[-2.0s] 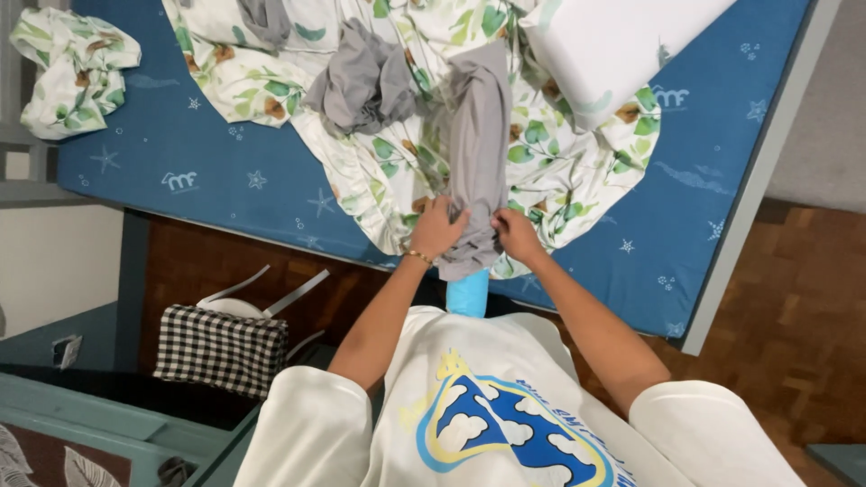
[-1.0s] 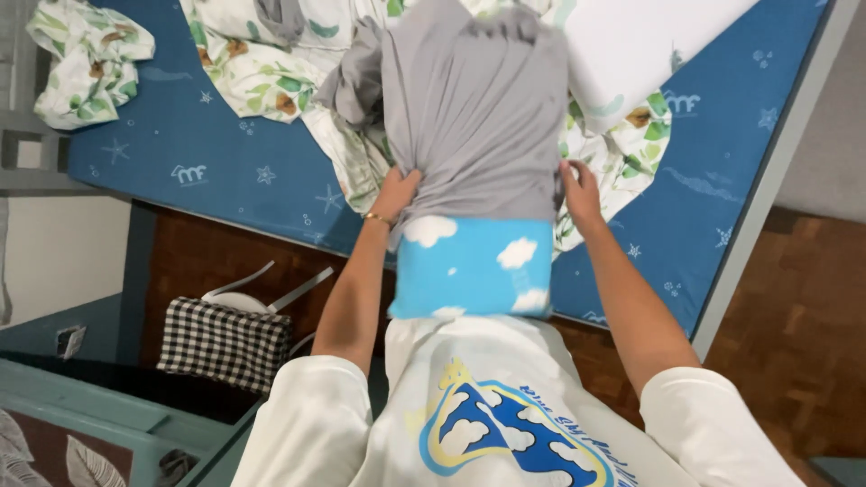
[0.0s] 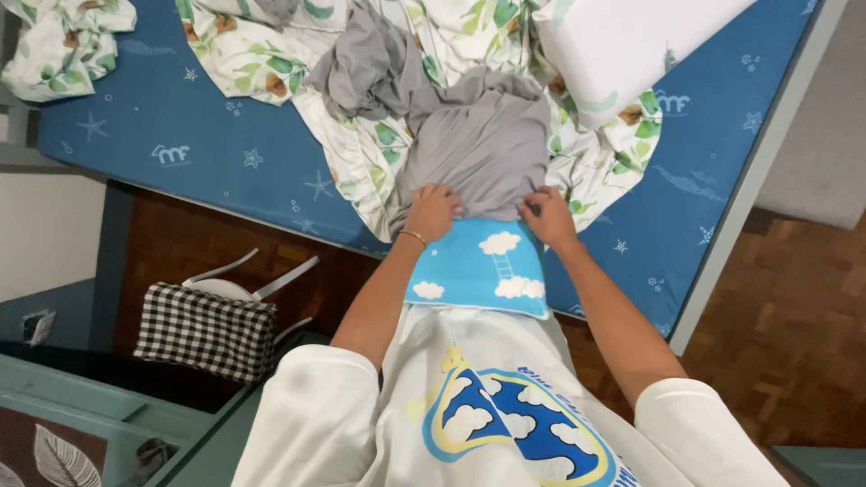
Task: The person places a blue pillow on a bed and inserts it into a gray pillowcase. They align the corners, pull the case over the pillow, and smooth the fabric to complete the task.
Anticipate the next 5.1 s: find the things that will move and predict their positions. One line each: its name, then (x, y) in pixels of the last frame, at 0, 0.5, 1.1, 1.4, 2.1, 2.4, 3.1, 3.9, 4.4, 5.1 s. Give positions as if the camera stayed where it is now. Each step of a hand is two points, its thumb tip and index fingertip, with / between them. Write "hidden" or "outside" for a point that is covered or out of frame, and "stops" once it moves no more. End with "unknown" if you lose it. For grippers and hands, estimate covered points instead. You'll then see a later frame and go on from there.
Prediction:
blue cloud-print pillow: (478, 260) (477, 269) (476, 279) (472, 275) (470, 277) (468, 275) (478, 245) (447, 231) (435, 245) (455, 275)
gray pillowcase: (480, 152) (476, 160) (476, 169) (477, 166) (466, 174) (461, 169) (490, 110) (472, 116) (468, 128) (442, 140)
left hand: (460, 210)/(458, 206) (479, 227)/(479, 228) (469, 247)/(472, 247) (447, 206)/(450, 203) (395, 234)/(395, 238) (407, 222)/(402, 217) (444, 208)/(450, 188) (425, 160)/(433, 158) (430, 170)/(434, 169) (465, 231)/(460, 227)
right hand: (519, 209)/(524, 199) (524, 217)/(523, 213) (537, 210)/(541, 210) (540, 213)/(545, 212) (559, 235)/(559, 245) (539, 212)/(542, 217) (514, 146)/(522, 139) (472, 191)/(476, 150) (469, 218)/(465, 215) (468, 188)/(470, 193)

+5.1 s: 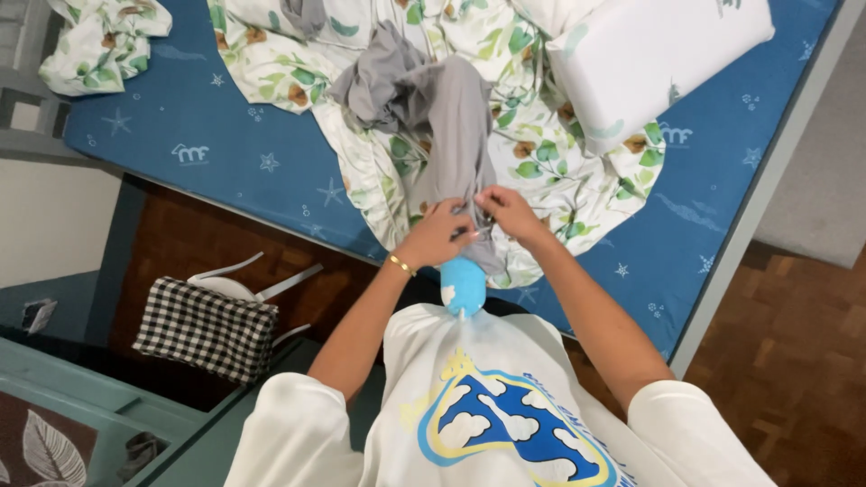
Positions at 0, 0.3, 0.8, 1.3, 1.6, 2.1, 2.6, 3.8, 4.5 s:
blue cloud-print pillow: (461, 281) (456, 288) (454, 290) (460, 291) (452, 293) (460, 291) (461, 294) (461, 298) (462, 301)
gray pillowcase: (457, 152) (459, 156) (454, 159) (461, 157) (449, 155) (460, 154) (470, 156) (468, 167) (466, 172)
left hand: (474, 239)/(469, 236) (461, 204)/(447, 201) (454, 218)/(450, 220) (462, 227)/(457, 230) (461, 216)/(454, 216) (466, 230)/(461, 228) (470, 231)/(464, 233) (448, 206)/(434, 210) (450, 207)/(436, 200)
right hand: (478, 199)/(479, 204) (476, 219)/(481, 222) (483, 248)/(483, 249) (487, 199)/(486, 199) (492, 257)/(482, 255) (484, 206)/(487, 199) (499, 232)/(494, 228) (494, 200)/(495, 195) (493, 210)/(491, 208)

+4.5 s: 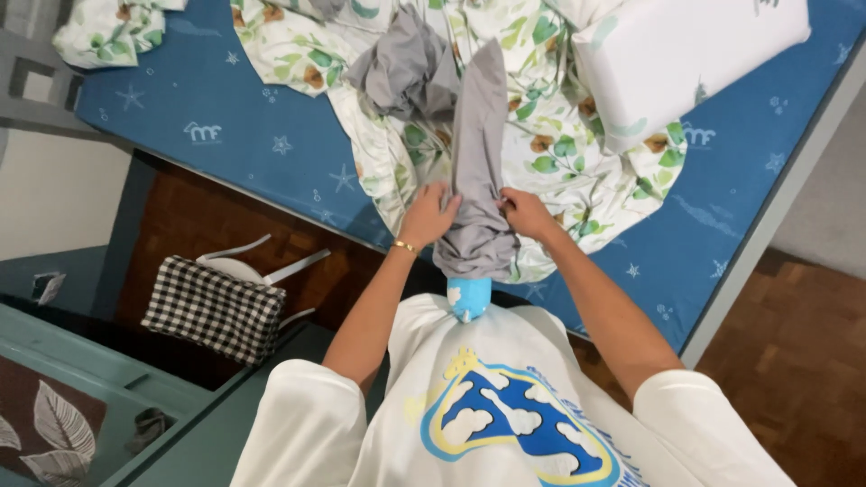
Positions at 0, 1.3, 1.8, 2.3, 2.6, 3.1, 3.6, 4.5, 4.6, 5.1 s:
gray pillowcase: (478, 165) (488, 137) (553, 144) (499, 157) (493, 158) (473, 154) (467, 155) (473, 160) (471, 159) (452, 162)
left hand: (460, 199)/(446, 192) (461, 190)/(450, 171) (433, 192)/(430, 168) (382, 131)/(354, 107) (471, 143)/(464, 129) (510, 127)/(517, 121) (384, 131)/(368, 112) (357, 155)/(363, 148) (358, 152)/(363, 147) (347, 159)/(353, 150)
right hand: (503, 204)/(500, 203) (545, 149)/(550, 139) (664, 117)/(658, 101) (598, 129)/(603, 116) (591, 132)/(599, 119) (555, 142)/(568, 125) (547, 158)/(559, 136) (573, 185)/(572, 180) (578, 183)/(578, 178) (555, 132)/(552, 114)

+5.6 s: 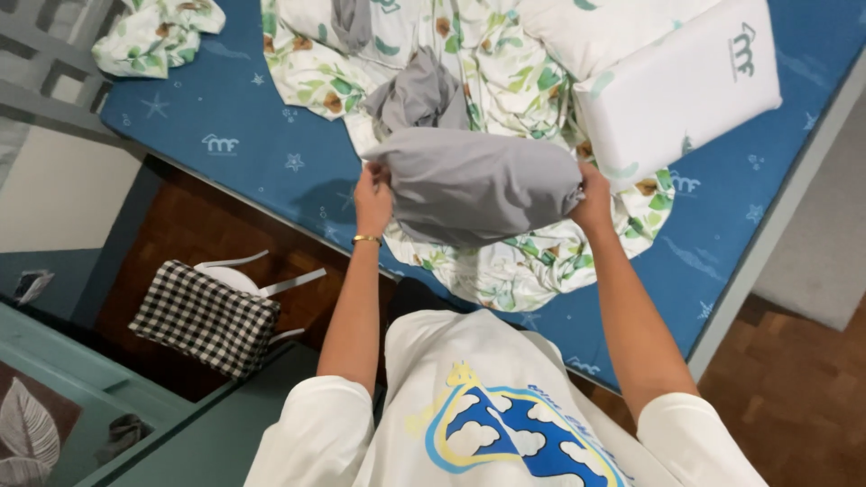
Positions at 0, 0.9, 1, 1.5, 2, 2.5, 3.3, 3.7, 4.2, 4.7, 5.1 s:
blue cloud-print pillow: hidden hidden hidden (414, 184) (460, 211) hidden hidden hidden hidden hidden hidden
gray pillowcase: (476, 183) (450, 142) (446, 130) (456, 93) (469, 114) (470, 139) (450, 159) (480, 172) (471, 192) (470, 224) (460, 216)
left hand: (384, 179)/(379, 164) (464, 154)/(458, 155) (474, 148)/(471, 144) (481, 165)/(480, 160) (447, 205)/(451, 183) (461, 245)/(466, 243) (442, 266)/(442, 267) (499, 156)/(497, 152) (503, 146)/(481, 141) (486, 183)/(480, 183) (492, 187)/(486, 191)
right hand: (559, 184)/(564, 168) (517, 200)/(509, 190) (508, 200)/(505, 193) (510, 179)/(509, 177) (505, 204)/(505, 199) (509, 183)/(528, 176) (505, 181)/(511, 183) (510, 210)/(514, 207) (488, 232)/(485, 228) (521, 183)/(530, 169) (503, 158)/(509, 155)

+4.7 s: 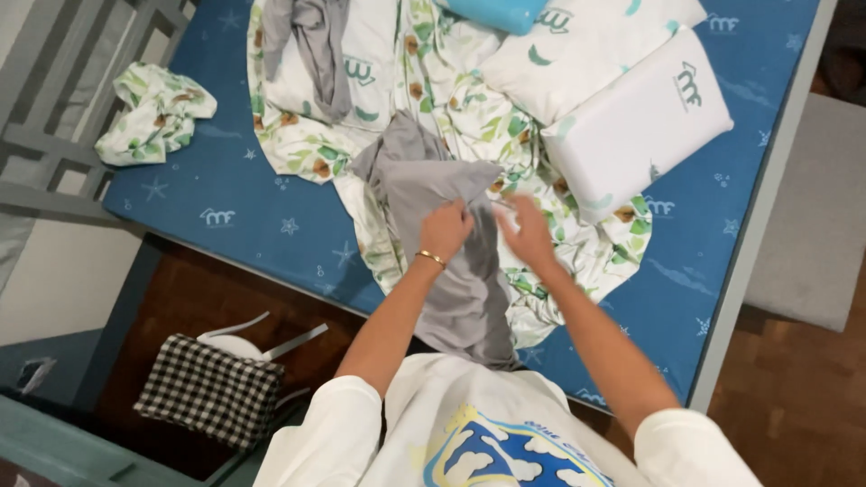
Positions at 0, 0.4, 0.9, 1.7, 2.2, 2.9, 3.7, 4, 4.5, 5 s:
gray pillowcase: (453, 257) (440, 249) (402, 181) (399, 189) (389, 191) (415, 193) (443, 213) (439, 205) (430, 204) (415, 200)
left hand: (464, 216)/(458, 216) (467, 218)/(462, 222) (475, 234)/(471, 226) (428, 188)/(416, 206) (425, 181)/(410, 207) (338, 145)/(334, 128) (362, 165)/(361, 160) (364, 168)/(362, 156) (367, 193)/(364, 186) (447, 239)/(413, 215)
right hand: (496, 212)/(503, 199) (476, 190)/(481, 187) (489, 211)/(495, 176) (478, 231)/(481, 225) (468, 239)/(472, 212) (497, 225)/(496, 213) (533, 222)/(532, 219) (534, 216)/(543, 197) (508, 233)/(511, 237) (494, 231)/(490, 236)

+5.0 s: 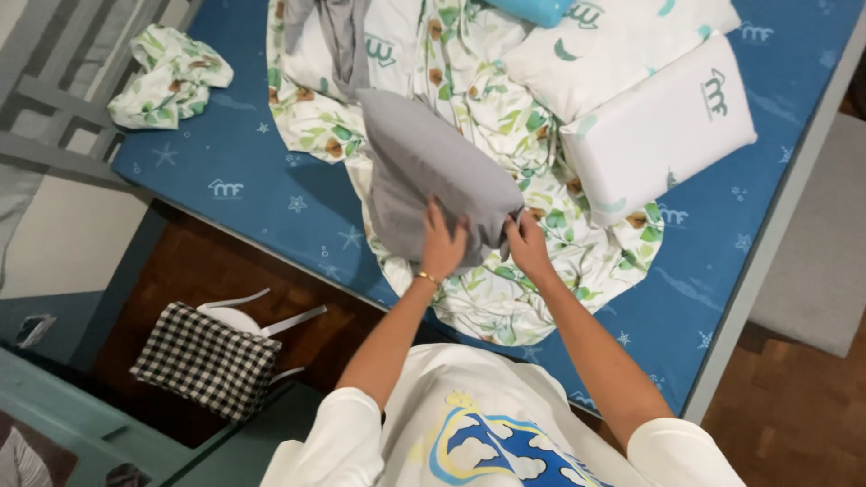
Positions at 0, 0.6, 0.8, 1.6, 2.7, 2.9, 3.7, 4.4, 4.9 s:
gray pillowcase: (436, 181) (432, 159) (448, 161) (492, 222) (468, 229) (473, 207) (483, 181) (478, 224) (472, 227)
left hand: (465, 222)/(432, 196) (436, 208)/(422, 175) (443, 202)/(432, 169) (425, 215)/(423, 205) (402, 187)/(400, 184) (390, 155)/(391, 153) (339, 114)/(338, 112) (363, 271)/(353, 272) (408, 256)/(406, 251)
right hand: (511, 218)/(507, 223) (469, 212)/(473, 193) (476, 229)/(498, 190) (542, 206)/(539, 197) (483, 314)/(508, 291) (521, 295)/(522, 289) (626, 172)/(626, 172) (566, 310)/(565, 310) (540, 278)/(542, 279)

